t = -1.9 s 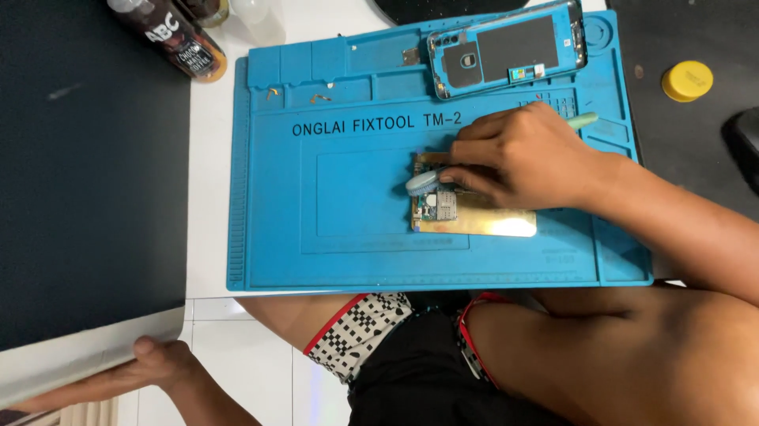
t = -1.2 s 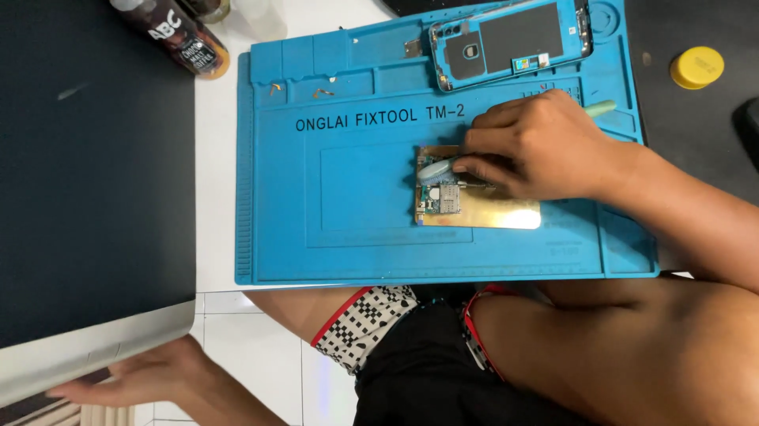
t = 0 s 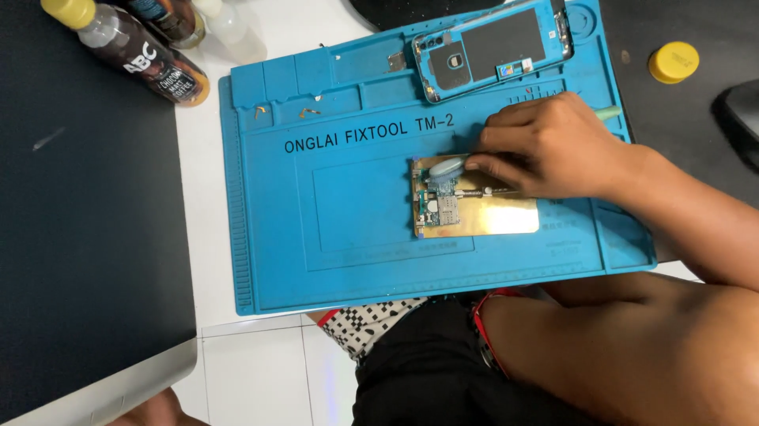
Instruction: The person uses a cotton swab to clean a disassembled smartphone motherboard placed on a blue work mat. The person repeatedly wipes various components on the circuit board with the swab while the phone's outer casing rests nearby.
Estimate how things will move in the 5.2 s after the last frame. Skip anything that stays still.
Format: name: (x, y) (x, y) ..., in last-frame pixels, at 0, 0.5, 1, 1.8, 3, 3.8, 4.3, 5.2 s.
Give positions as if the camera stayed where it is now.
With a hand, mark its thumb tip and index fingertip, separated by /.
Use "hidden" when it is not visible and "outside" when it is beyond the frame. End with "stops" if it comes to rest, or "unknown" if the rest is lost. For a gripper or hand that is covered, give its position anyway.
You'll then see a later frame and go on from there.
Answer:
toothbrush with pale blue head and green handle: (452, 167) (471, 162) (476, 167) (447, 120) (460, 154) (460, 142) (446, 189) (459, 149)
right hand: (468, 160)/(493, 159) (488, 160)/(504, 159) (493, 168)/(506, 166) (458, 121)/(475, 117) (478, 150)/(485, 143) (477, 151)/(500, 153) (468, 177)/(496, 176) (479, 152)/(505, 154)

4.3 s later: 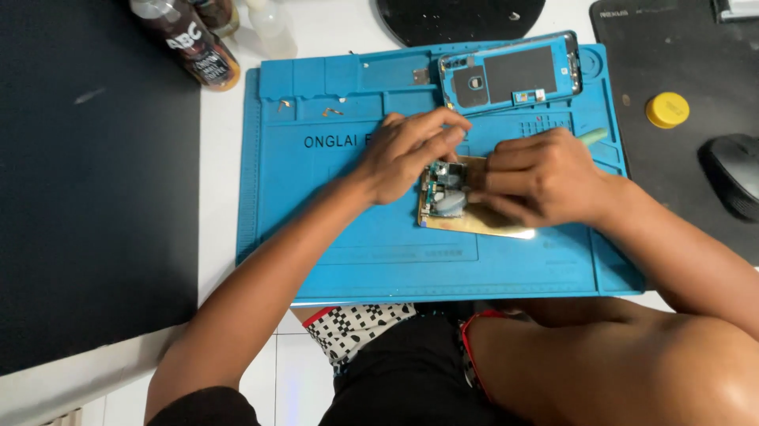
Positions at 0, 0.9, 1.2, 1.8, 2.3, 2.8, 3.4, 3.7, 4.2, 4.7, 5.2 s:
toothbrush with pale blue head and green handle: (455, 201) (472, 165) (466, 174) (460, 200) (468, 173) (454, 200) (448, 203) (448, 199) (472, 161) (454, 198) (450, 209)
left hand: (457, 135)/(471, 134) (479, 141)/(472, 160) (478, 139)/(469, 161) (478, 137)/(467, 161) (477, 138)/(469, 160) (468, 126)/(472, 158) (470, 119)/(463, 162) (467, 128)/(472, 155) (466, 121)/(473, 155) (463, 120)/(477, 146) (463, 121)/(473, 152)
right hand: (478, 191)/(504, 193) (491, 169)/(514, 174) (487, 178)/(512, 183) (480, 192)/(504, 197) (491, 172)/(513, 176) (476, 191)/(506, 197) (461, 191)/(495, 198) (463, 189)/(490, 191) (479, 168)/(514, 174) (467, 190)/(494, 193) (458, 202)/(485, 204)

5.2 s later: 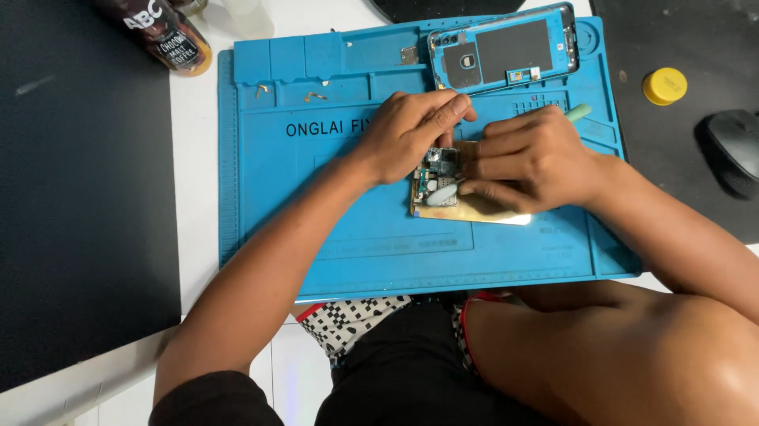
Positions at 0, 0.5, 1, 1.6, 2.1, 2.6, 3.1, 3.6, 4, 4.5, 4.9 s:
toothbrush with pale blue head and green handle: (447, 193) (463, 148) (437, 185) (453, 168) (447, 174) (455, 161) (438, 193) (458, 147) (449, 162) (440, 182) (443, 176)
right hand: (455, 185)/(484, 185) (474, 149)/(503, 154) (454, 171)/(482, 165) (463, 162)/(486, 160) (457, 168)/(480, 162) (466, 156)/(485, 154) (455, 180)/(490, 180) (467, 147)/(492, 150) (462, 156)/(486, 158) (452, 174)/(482, 174) (459, 169)/(488, 171)

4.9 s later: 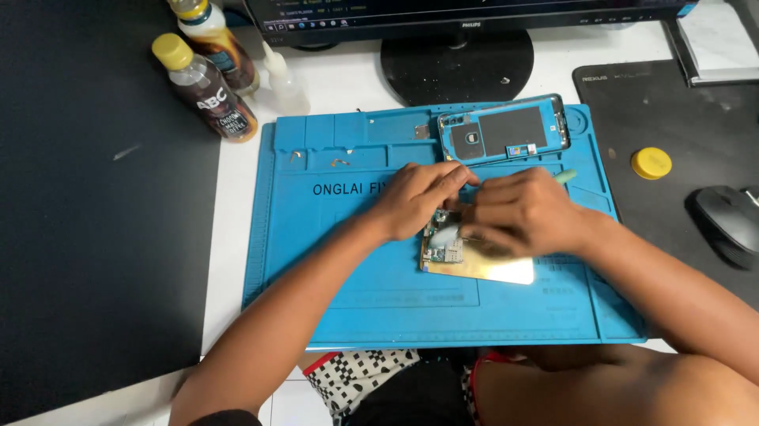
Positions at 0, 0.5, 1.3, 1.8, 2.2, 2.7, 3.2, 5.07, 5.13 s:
toothbrush with pale blue head and green handle: (448, 235) (461, 207) (445, 238) (453, 220) (458, 204) (441, 243) (455, 215) (451, 225) (451, 223)
left hand: (462, 167)/(466, 201) (463, 162)/(459, 202) (463, 163)/(463, 199) (462, 160)/(454, 204) (463, 165)/(455, 205) (466, 163)/(457, 203) (463, 163)/(458, 202) (140, 355)/outside (138, 355)/outside
right hand: (462, 230)/(489, 233) (474, 208)/(500, 214) (462, 233)/(486, 234) (466, 225)/(490, 227) (472, 210)/(494, 214) (459, 235)/(486, 237) (469, 218)/(497, 220) stops

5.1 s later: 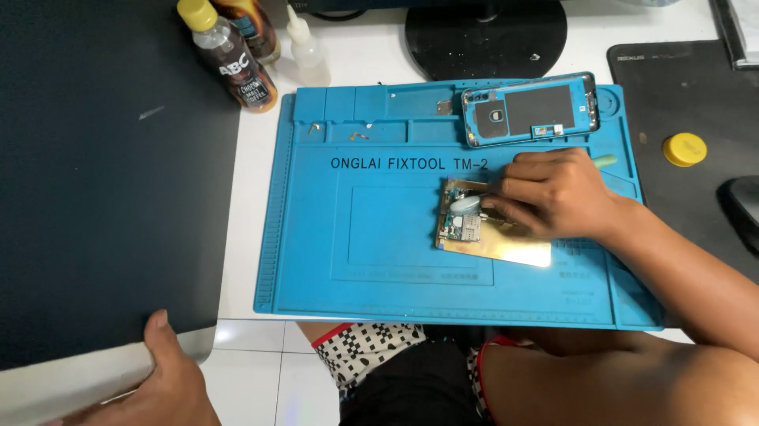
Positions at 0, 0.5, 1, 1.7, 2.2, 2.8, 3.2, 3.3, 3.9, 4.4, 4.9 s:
toothbrush with pale blue head and green handle: (468, 204) (471, 204) (471, 210) (488, 206) (483, 207) (469, 226) (472, 216) (486, 188) (475, 210) (478, 198) (462, 232)
left hand: (155, 319)/(53, 411) (133, 323)/(50, 406) (257, 404)/(243, 401) (467, 269)/(480, 189) (507, 180)/(510, 184) (499, 157)/(500, 173) (504, 159)/(500, 176) (504, 158)/(500, 176) (504, 157)/(499, 179) (503, 155)/(500, 177) (502, 154)/(508, 167)
right hand: (483, 200)/(513, 202) (486, 199)/(504, 202) (486, 202)/(508, 207) (501, 199)/(527, 202) (496, 196)/(519, 203) (482, 216)/(511, 222) (488, 209)/(520, 213) (499, 192)/(524, 198) (490, 208)/(517, 212) (489, 204)/(517, 207) (476, 225)/(509, 227)

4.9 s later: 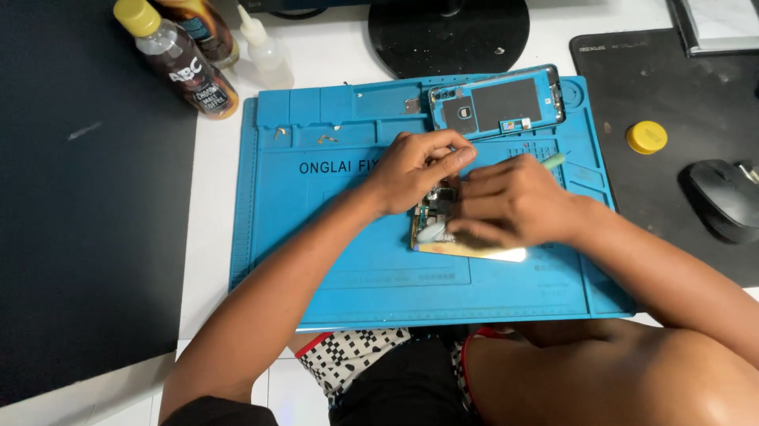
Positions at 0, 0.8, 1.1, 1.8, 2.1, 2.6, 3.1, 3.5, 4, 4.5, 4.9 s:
toothbrush with pale blue head and green handle: (435, 231) (444, 209) (434, 234) (435, 233) (438, 228) (440, 211) (451, 186) (449, 191) (435, 232) (448, 193) (447, 204)
right hand: (449, 223)/(482, 223) (458, 204)/(488, 206) (451, 223)/(484, 224) (454, 223)/(487, 222) (452, 222)/(484, 221) (454, 206)/(487, 209) (462, 191)/(494, 193) (462, 193)/(489, 197) (449, 221)/(485, 222) (462, 191)/(485, 193) (453, 202)/(464, 199)

